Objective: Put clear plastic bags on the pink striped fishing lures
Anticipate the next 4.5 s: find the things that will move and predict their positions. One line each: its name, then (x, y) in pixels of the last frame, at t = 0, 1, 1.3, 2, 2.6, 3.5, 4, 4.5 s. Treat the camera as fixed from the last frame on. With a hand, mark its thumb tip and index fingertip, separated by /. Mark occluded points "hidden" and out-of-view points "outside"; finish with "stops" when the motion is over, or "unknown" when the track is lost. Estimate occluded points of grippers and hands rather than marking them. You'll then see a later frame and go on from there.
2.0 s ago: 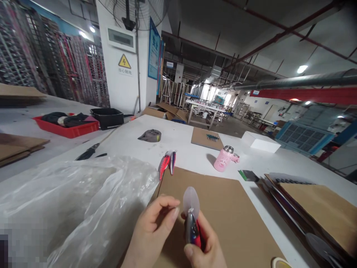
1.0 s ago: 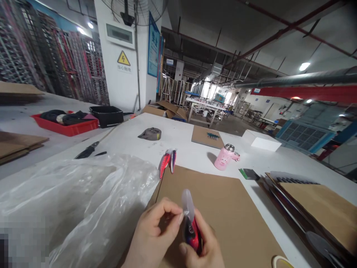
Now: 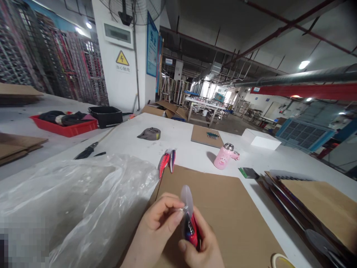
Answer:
left hand: (179, 212)/(183, 212) (179, 207)/(186, 203) (181, 211)/(185, 211) (179, 207)/(180, 206) (179, 209)/(179, 209) (179, 210)/(178, 212) stops
right hand: (185, 250)/(185, 205) (186, 239)/(188, 202) (186, 241)/(187, 203) (184, 243)/(185, 204) (183, 246)/(185, 205) stops

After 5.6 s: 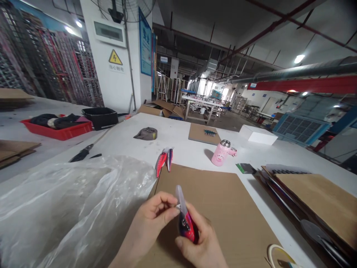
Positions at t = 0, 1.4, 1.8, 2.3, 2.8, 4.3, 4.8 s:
left hand: (176, 209)/(175, 205) (175, 207)/(178, 213) (175, 205)/(176, 213) (173, 205)/(172, 215) (172, 206)/(171, 216) (178, 204)/(181, 201) (177, 204)/(179, 200)
right hand: (182, 244)/(177, 202) (181, 237)/(179, 201) (181, 236)/(179, 202) (179, 235)/(178, 203) (182, 239)/(175, 205) (181, 234)/(182, 199) (181, 234)/(183, 199)

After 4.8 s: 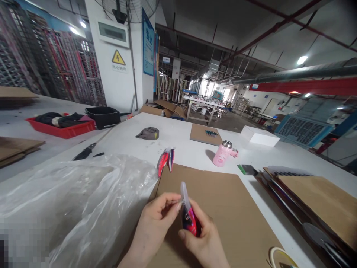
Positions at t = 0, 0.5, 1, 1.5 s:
left hand: (178, 204)/(181, 200) (179, 206)/(179, 203) (178, 203)/(181, 206) (178, 202)/(179, 211)

